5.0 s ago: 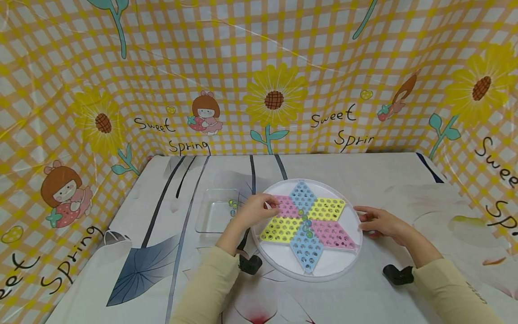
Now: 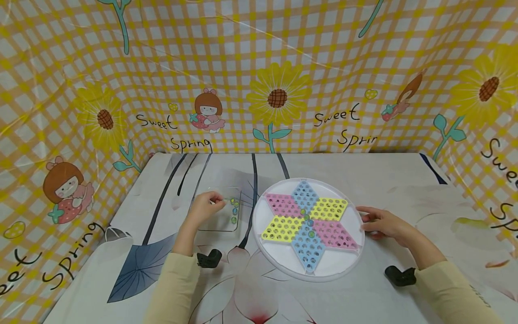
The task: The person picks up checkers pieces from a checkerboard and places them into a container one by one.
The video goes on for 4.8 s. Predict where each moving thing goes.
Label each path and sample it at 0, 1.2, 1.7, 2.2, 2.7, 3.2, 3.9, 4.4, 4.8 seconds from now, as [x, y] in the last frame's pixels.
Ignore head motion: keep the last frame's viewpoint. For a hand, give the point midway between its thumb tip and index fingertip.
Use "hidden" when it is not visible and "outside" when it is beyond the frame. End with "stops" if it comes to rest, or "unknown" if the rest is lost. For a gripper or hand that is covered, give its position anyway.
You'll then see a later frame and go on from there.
left hand: [239, 201] [245, 199] [266, 200] [287, 203] [312, 213] [325, 228] stops

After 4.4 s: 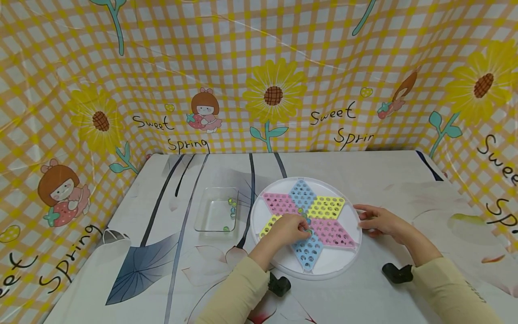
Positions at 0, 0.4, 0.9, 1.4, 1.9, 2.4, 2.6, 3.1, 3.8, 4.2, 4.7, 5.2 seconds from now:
green glass marble: [309, 232] [308, 229] [300, 218] [283, 212] [264, 204] [242, 198] [233, 196] [214, 200] [224, 212] stops
left hand: [321, 232] [320, 230] [311, 221] [296, 212] [278, 204] [256, 196] [248, 195] [229, 200] [223, 200] [228, 199] [254, 193] [285, 195]

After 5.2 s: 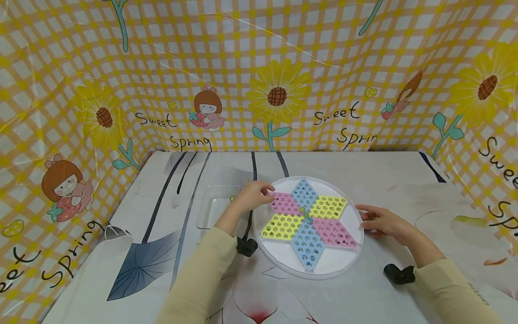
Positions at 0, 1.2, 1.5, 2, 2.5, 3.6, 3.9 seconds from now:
yellow-green glass marble: [302, 210] [302, 210] [303, 210] [303, 209] [302, 208] [282, 195] [274, 192]
left hand: [288, 194] [316, 207] [316, 209] [317, 210] [317, 209] [296, 195] [288, 192]

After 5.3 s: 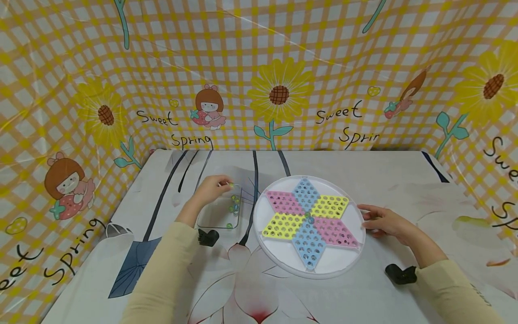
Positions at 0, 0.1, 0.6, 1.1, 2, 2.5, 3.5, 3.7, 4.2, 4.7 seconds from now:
yellow-green glass marble: [231, 185] [229, 185] [222, 187] [228, 202] hidden hidden hidden hidden hidden hidden
left hand: [247, 185] [244, 185] [238, 186] [237, 186] [275, 189] [300, 197] [321, 213] stops

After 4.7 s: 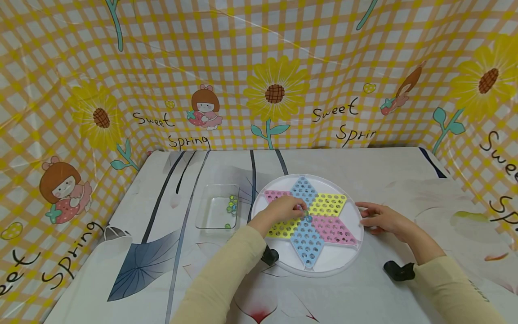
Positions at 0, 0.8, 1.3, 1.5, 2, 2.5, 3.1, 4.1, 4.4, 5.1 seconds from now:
yellow-green glass marble: [305, 212] [302, 208] [290, 198] [283, 196] [263, 188] [247, 186] [229, 182] [211, 188] [211, 189] [225, 207]
left hand: [318, 212] [315, 210] [303, 198] [296, 196] [277, 187] [263, 185] [244, 181] [226, 188] [226, 189] [230, 186]

